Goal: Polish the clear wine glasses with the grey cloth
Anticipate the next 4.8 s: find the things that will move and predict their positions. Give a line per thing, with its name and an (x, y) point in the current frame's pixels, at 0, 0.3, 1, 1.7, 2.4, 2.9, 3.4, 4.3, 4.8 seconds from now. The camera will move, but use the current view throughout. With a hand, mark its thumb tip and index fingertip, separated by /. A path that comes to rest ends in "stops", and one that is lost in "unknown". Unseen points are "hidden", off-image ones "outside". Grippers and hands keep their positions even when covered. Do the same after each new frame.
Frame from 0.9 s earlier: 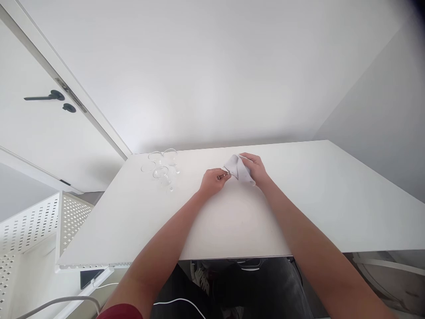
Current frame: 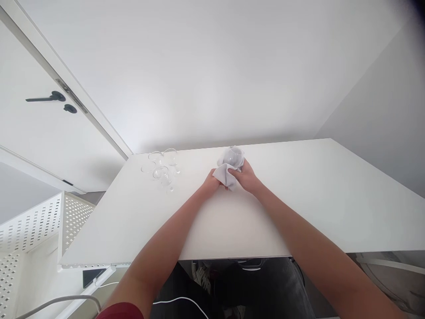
grey cloth: (228, 169) (234, 166) (228, 174) (228, 178) (235, 172) (233, 164) (238, 163) stops
clear wine glass: (231, 162) (233, 154) (221, 166) (219, 165) (220, 165) (216, 161) (225, 167) stops
left hand: (230, 173)/(229, 178) (228, 170)/(228, 165) (225, 166)/(222, 157) (219, 162)/(221, 157) (221, 165)/(220, 155) (221, 166)/(212, 153) (233, 177)/(225, 160) (230, 174)/(224, 157) (230, 174)/(225, 157)
right hand: (229, 167)/(228, 157) (233, 159)/(230, 160) (220, 174)/(221, 171) (223, 176)/(225, 174) (230, 165)/(234, 168) (240, 153)/(234, 158) (234, 162)/(238, 161) stops

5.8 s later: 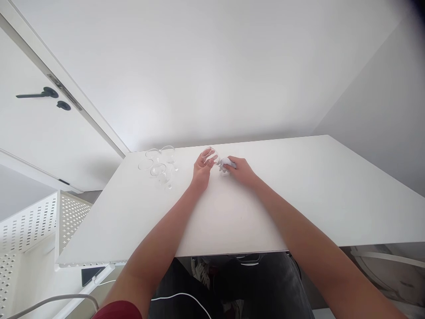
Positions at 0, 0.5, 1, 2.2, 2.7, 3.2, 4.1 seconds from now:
grey cloth: (226, 164) (226, 167) (227, 172) (238, 163) (226, 177) (222, 178) (252, 168)
clear wine glass: (211, 159) (207, 157) (206, 159) (210, 157) (214, 160) (216, 159) (266, 148)
left hand: (213, 159)/(211, 150) (202, 154)/(206, 150) (201, 154)/(208, 151) (211, 158)/(204, 147) (218, 161)/(211, 150) (221, 161)/(213, 149) (208, 155)/(212, 157)
right hand: (224, 165)/(226, 168) (221, 175)/(219, 167) (221, 175)/(218, 174) (233, 164)/(234, 162) (228, 178)/(216, 174) (226, 178)/(216, 176) (251, 171)/(254, 169)

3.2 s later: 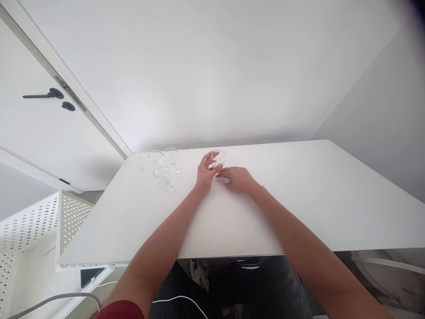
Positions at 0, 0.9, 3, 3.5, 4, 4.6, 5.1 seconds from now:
grey cloth: (224, 180) (253, 171) (180, 176) (234, 164) (227, 154) (224, 161) (216, 170)
clear wine glass: (218, 162) (267, 152) (274, 149) stops
clear wine glass: (163, 176) (163, 176) (169, 173) (221, 158) (210, 156) (204, 156) (195, 155)
left hand: (223, 164)/(215, 152) (210, 157)/(213, 160) unknown
right hand: (228, 181)/(217, 179) (252, 174)/(255, 172) (173, 178)/(183, 177) (230, 153)/(225, 152) (232, 153)/(229, 154) (228, 156)/(229, 156) (221, 166)/(220, 166)

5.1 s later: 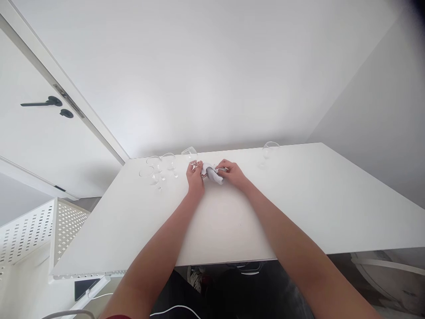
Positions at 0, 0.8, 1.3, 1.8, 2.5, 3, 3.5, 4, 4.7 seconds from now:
grey cloth: (213, 175) (226, 174) (216, 171) (229, 157) (222, 166) (225, 163) (222, 167) (227, 161) (223, 167)
clear wine glass: (192, 160) (208, 162) (194, 161) (208, 161) (217, 168) (217, 165) (215, 167) (218, 162) (217, 166)
left hand: (203, 161)/(199, 165) (218, 167)/(210, 168) (205, 160)/(200, 165) (209, 164)/(211, 165) (217, 174)/(218, 168) (213, 168)/(207, 165) (207, 164)/(202, 166) (210, 164)/(204, 172) (211, 164)/(203, 172)
right hand: (218, 171)/(217, 170) (233, 155)/(236, 156) (221, 169)/(222, 162) (241, 154)/(244, 149) (224, 169)/(220, 156) (226, 169)/(226, 153) (224, 174)/(219, 154) (228, 170)/(227, 149) (227, 175)/(219, 157)

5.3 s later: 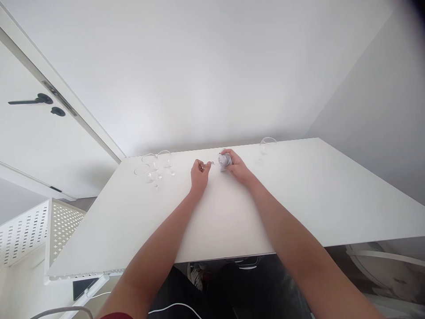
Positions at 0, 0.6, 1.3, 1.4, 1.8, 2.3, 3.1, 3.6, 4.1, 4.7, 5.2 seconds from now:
grey cloth: (225, 161) (221, 164) (229, 154) (231, 153) (220, 157) (221, 157) (222, 156) (221, 160) (217, 165) (222, 164) (213, 176)
clear wine glass: (217, 162) (214, 163) (225, 159) (225, 159) (217, 157) (221, 159) (221, 161) (219, 162) (220, 159) (227, 153) (206, 162)
left hand: (210, 162)/(202, 169) (208, 163)/(201, 169) (222, 171)/(222, 171) (221, 170)/(221, 171) (217, 166)/(217, 166) (221, 169)/(220, 174) (216, 173)/(213, 178) (220, 175)/(220, 179) (223, 173)/(218, 176) (210, 164)/(208, 160) (208, 160)/(207, 156)
right hand: (224, 168)/(222, 155) (223, 171)/(217, 154) (230, 162)/(231, 149) (234, 159)/(238, 150) (230, 160)/(231, 157) unknown

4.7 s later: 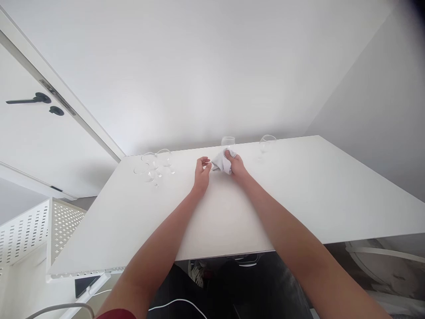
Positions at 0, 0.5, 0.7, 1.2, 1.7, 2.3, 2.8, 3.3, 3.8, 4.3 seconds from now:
grey cloth: (222, 162) (213, 174) (213, 176) (216, 172) (219, 162) (223, 163) (226, 161) (225, 166) (212, 176) (228, 171)
clear wine glass: (227, 152) (206, 160) (204, 162) (206, 159) (205, 159) (209, 160) (213, 163) (205, 159) (206, 159) (236, 151)
left hand: (209, 162)/(208, 159) (208, 158)/(207, 154) (208, 159)/(204, 156) (206, 158)/(207, 152) (208, 161)/(198, 151) (217, 167)/(204, 155) (221, 169)/(208, 156) (210, 161)/(199, 152) (212, 161)/(201, 150) (204, 158)/(202, 153)
right hand: (225, 149)/(223, 156) (207, 170)/(208, 171) (206, 171)/(207, 172) (214, 159)/(215, 166) (224, 150)/(218, 154) (220, 156)/(219, 156) (221, 158)/(222, 157) (221, 161)/(221, 161) (215, 180)/(205, 176) (228, 175)/(228, 169)

